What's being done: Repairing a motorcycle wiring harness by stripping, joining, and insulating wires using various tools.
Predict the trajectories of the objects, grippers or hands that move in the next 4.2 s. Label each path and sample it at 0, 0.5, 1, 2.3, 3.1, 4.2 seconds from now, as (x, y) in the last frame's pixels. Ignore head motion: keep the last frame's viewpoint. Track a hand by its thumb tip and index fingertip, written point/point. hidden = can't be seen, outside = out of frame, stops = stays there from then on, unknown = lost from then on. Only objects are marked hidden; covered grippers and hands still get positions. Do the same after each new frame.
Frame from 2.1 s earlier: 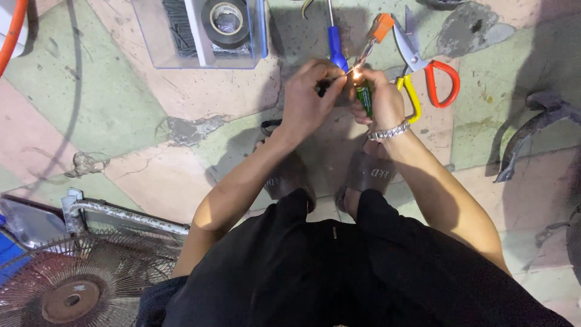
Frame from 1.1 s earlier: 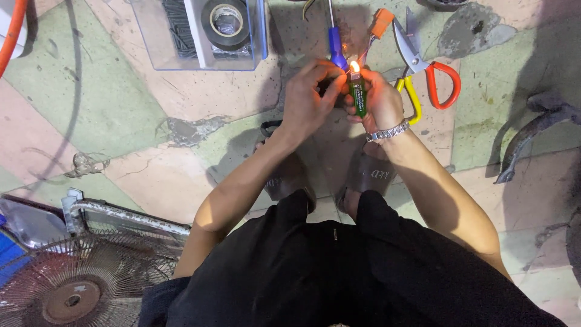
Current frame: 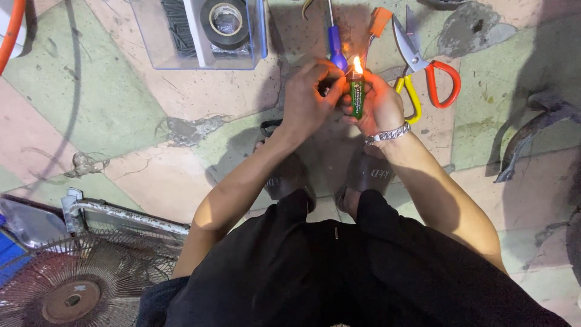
green lighter: (357, 96) (361, 117) hidden hidden hidden hidden
black handlebar switch with cable: (324, 90) (312, 107) (316, 106) (323, 112) (326, 114) (332, 106)
orange connector with wires: (380, 22) (379, 22) (383, 21) (373, 37) (363, 37) (376, 32)
left hand: (339, 86)/(338, 78) (308, 94)/(296, 62) (318, 89)/(311, 74) (340, 109)/(336, 100) (331, 101)/(329, 103) (343, 101)/(347, 92)
right hand: (365, 73)/(351, 81) (358, 121)/(365, 109) (336, 108)/(335, 99) (341, 113)/(343, 108) (340, 113)/(348, 109) (342, 101)/(351, 96)

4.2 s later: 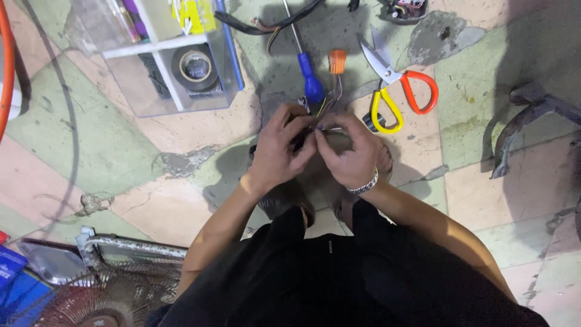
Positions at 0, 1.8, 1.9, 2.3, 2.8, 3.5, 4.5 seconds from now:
black handlebar switch with cable: (306, 136) (297, 134) (299, 133) (301, 132) (299, 132) (307, 142) (331, 177)
orange connector with wires: (338, 62) (332, 64) (334, 64) (334, 65) (332, 68) (323, 70) hidden
left hand: (315, 133)/(318, 122) (290, 126)/(286, 112) (292, 126)/(289, 116) (285, 125)/(281, 117) (282, 126)/(280, 118) (255, 112)/(257, 108) (271, 73)/(271, 66)

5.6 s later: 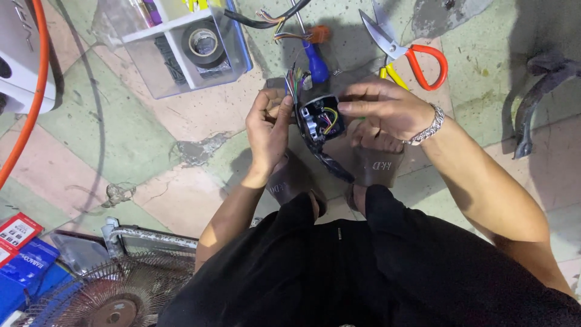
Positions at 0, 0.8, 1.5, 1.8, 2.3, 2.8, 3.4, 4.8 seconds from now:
scissors with red and yellow handles: (398, 55) (398, 55) (398, 55) (398, 55) (398, 55) (398, 55) (376, 116) (338, 115)
black handlebar switch with cable: (322, 119) (332, 108) (332, 113) (333, 118) (326, 128) (321, 113) (332, 102) (335, 95)
left hand: (288, 99)/(286, 94) (302, 103)/(291, 96) (296, 92)/(290, 86) (295, 93)/(283, 92) (308, 110)/(302, 98) (300, 117)/(301, 114) (304, 103)/(301, 95) (307, 109)/(304, 116)
right hand: (344, 108)/(342, 109) (350, 99)/(346, 100) (350, 104)/(344, 102) (350, 110)/(341, 104) (341, 129)/(342, 120) (398, 80)/(412, 61) (350, 129)/(366, 91) (329, 132)/(337, 105)

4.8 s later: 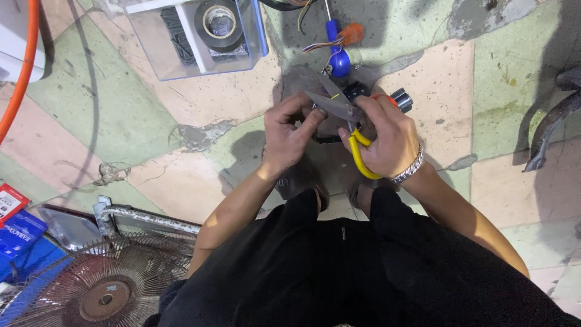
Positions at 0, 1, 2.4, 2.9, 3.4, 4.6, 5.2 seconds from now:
scissors with red and yellow handles: (356, 116) (354, 115) (357, 122) (354, 132) (365, 125) (351, 55) (363, 44)
black handlebar switch with cable: (356, 94) (355, 94) (357, 97) (360, 99) (366, 99) (339, 104) (338, 103)
orange connector with wires: (351, 35) (352, 42) (353, 43) (352, 45) (347, 52) hidden (344, 100)
left hand: (323, 107)/(319, 114) (321, 107)/(325, 106) (321, 108)/(319, 114) (322, 109)/(320, 116) (325, 123)/(326, 122) (339, 86)/(327, 60) (323, 84)/(311, 75)
right hand: (342, 131)/(354, 103) (342, 122)/(354, 97) (352, 131)/(359, 111) (346, 141)/(351, 120) (357, 137)/(360, 139) (335, 87)/(347, 50) (332, 87)/(351, 41)

